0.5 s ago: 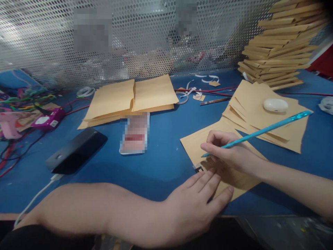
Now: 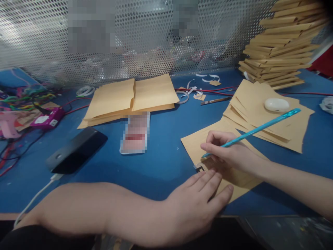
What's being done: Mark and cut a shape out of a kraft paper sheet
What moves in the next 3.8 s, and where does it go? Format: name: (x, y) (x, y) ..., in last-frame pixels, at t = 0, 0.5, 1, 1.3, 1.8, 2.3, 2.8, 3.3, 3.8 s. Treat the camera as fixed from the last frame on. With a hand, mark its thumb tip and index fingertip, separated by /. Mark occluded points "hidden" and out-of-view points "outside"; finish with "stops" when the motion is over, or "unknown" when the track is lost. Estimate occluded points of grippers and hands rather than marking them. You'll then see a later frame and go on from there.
teal pencil: (250, 133) (249, 139) (242, 139) (242, 139) (242, 139) (243, 138) (245, 135) stops
right hand: (201, 144)/(211, 151) (196, 152)/(213, 157) (195, 155)/(208, 160) (196, 155)/(209, 160) (196, 155)/(210, 160) (197, 152)/(210, 157) (204, 156)/(215, 155) (205, 157)/(214, 155) (204, 154)/(215, 154)

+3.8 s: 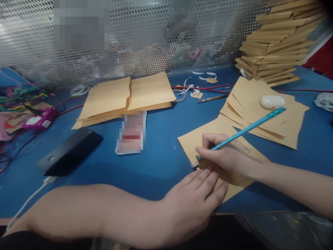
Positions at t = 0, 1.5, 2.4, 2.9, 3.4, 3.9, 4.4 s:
teal pencil: (241, 133) (247, 126) (241, 127) (267, 129) (237, 144) (225, 138) (233, 137)
right hand: (201, 152)/(212, 152) (205, 146)/(216, 149) (204, 146)/(215, 149) (203, 131)/(206, 139) (209, 119)/(203, 122) (210, 117)/(207, 119) (211, 121)/(216, 118)

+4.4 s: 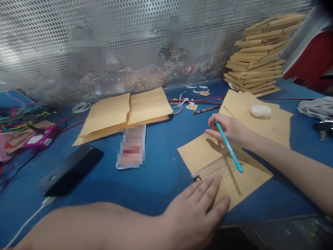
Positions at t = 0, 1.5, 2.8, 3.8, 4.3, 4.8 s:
teal pencil: (228, 146) (213, 142) (211, 144) (211, 145) (272, 145) (251, 157)
clear plastic ruler: (214, 170) (231, 182) (231, 181) (231, 181) (231, 180) (232, 184)
kraft paper sheet: (221, 161) (216, 150) stops
left hand: (218, 227)/(228, 198) (229, 249)/(246, 225) (222, 235)/(242, 219) unknown
right hand: (207, 131)/(211, 128) (207, 127)/(210, 125) (206, 130)/(207, 127) (207, 131)/(206, 127) (214, 120)/(206, 123) (206, 176)/(219, 177)

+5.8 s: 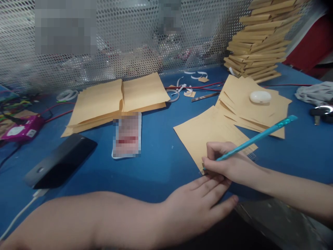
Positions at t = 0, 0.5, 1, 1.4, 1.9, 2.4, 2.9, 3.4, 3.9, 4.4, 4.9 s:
teal pencil: (250, 142) (250, 142) (256, 139) (254, 139) (252, 139) (253, 134) (251, 135) (253, 134) (248, 130) (248, 130) (279, 130)
right hand: (205, 162)/(216, 165) (204, 161)/(215, 165) (206, 159)/(217, 161) (207, 160)/(218, 163) (207, 159)/(218, 162) (211, 154)/(222, 157) (210, 155)/(221, 157) (211, 154)/(223, 156) (212, 151)/(224, 153) (212, 151)/(223, 153) (210, 133)/(217, 145)

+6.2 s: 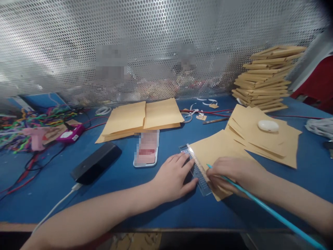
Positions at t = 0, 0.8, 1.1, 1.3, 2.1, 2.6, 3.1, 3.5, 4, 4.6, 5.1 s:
teal pencil: (258, 202) (227, 150) (239, 138) (232, 141) (229, 145) (223, 144) (221, 145) stops
left hand: (198, 180)/(195, 161) (197, 180)/(194, 162) (198, 180)/(192, 157) (199, 179)/(192, 154) (204, 191)/(193, 153) (203, 191)/(192, 153) unknown
right hand: (213, 173)/(206, 177) (198, 138)/(195, 140) (202, 133)/(198, 142) (200, 137)/(201, 137) (198, 141)/(200, 142) (198, 142)/(198, 143) (197, 145)/(199, 146) stops

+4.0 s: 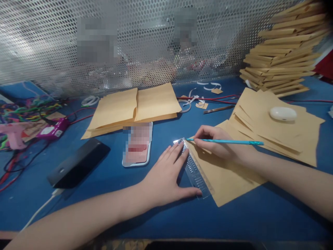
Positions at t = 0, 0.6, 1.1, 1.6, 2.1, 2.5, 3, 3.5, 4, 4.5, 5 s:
teal pencil: (225, 142) (225, 141) (225, 141) (224, 140) (258, 159) (260, 155) (254, 160) stops
clear plastic ruler: hidden hidden (193, 168) (193, 169) (194, 169) (198, 182) (201, 192) stops
right hand: (195, 140)/(198, 142) (195, 140)/(198, 142) (195, 140)/(198, 142) (194, 140)/(198, 143) (217, 171)/(221, 173) (215, 158)/(220, 160) (212, 162)/(214, 164) stops

